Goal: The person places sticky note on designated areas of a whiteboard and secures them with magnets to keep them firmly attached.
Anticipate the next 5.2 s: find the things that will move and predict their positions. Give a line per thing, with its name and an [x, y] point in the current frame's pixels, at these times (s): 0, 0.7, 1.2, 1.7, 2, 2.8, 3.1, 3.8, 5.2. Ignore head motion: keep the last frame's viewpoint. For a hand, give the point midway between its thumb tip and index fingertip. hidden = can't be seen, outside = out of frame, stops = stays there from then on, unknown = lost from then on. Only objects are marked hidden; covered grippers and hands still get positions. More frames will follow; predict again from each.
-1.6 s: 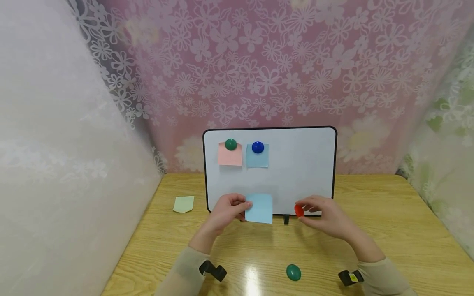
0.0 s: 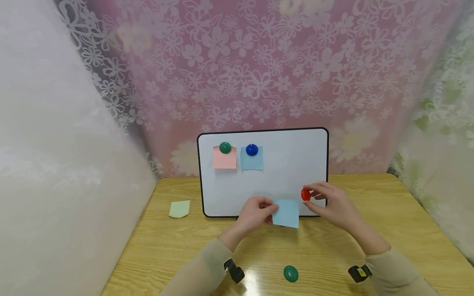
light blue sticky note: [286, 213] [290, 193] [293, 180] [292, 173] [291, 169] [292, 165] [289, 161] [286, 158] [282, 158]
red round magnet: [306, 195] [305, 184] [303, 175] [300, 166] [297, 163] [294, 153] [293, 151] [288, 148] [283, 148]
left hand: [283, 207] [286, 188] [290, 176] [290, 169] [288, 165] [288, 159] [285, 156] [283, 153] [280, 153]
right hand: [309, 197] [309, 186] [307, 176] [304, 167] [301, 164] [297, 153] [297, 152] [292, 148] [287, 148]

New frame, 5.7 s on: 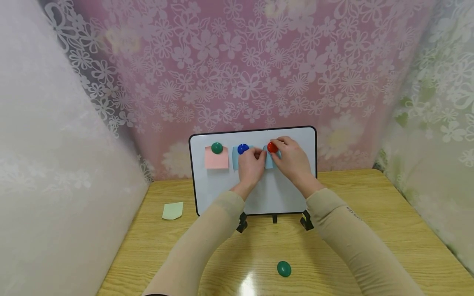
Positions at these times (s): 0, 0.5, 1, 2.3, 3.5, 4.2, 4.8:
left hand: [270, 152] [270, 151] [269, 155] [263, 190] [244, 218] [209, 220] [173, 210]
right hand: [276, 148] [276, 147] [278, 152] [279, 184] [281, 222] [281, 243] [280, 255]

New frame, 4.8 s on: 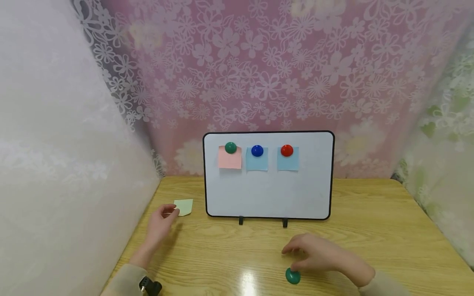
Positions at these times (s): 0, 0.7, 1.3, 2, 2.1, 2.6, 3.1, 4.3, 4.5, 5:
right hand: [290, 260] [290, 269] [293, 273] stops

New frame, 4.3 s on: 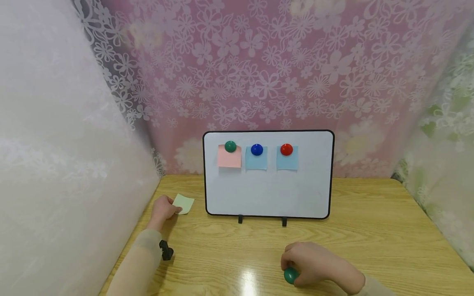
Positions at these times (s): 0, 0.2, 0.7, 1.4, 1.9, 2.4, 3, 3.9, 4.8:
light green sticky note: [183, 204] [183, 204] [182, 204] [180, 203] [181, 203] [182, 201] [188, 200] [194, 200] [211, 203]
green round magnet: [291, 275] [291, 276] [290, 275] [288, 272] [286, 269] [284, 266] [283, 263] [283, 249] [282, 237]
left hand: [183, 207] [183, 207] [183, 207] [181, 204] [182, 203] [184, 202] [190, 202] [197, 203] [214, 204]
right hand: [294, 276] [294, 276] [292, 274] [289, 272] [287, 271] [286, 268] [284, 263] [284, 250] [284, 236]

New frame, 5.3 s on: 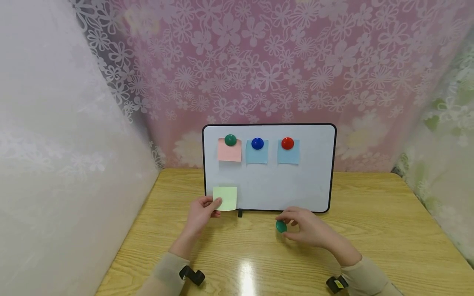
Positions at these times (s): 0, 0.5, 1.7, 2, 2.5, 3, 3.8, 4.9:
light green sticky note: [224, 198] [238, 199] [259, 198] [262, 198] [265, 197] stops
green round magnet: [281, 226] [281, 222] [280, 209] [280, 204] [280, 200] [280, 198] [275, 192] [270, 186]
left hand: [227, 200] [239, 200] [260, 199] [264, 198] [266, 197] [268, 197] stops
right hand: [284, 227] [283, 224] [283, 207] [284, 204] [283, 200] [283, 199] [278, 193] [273, 187]

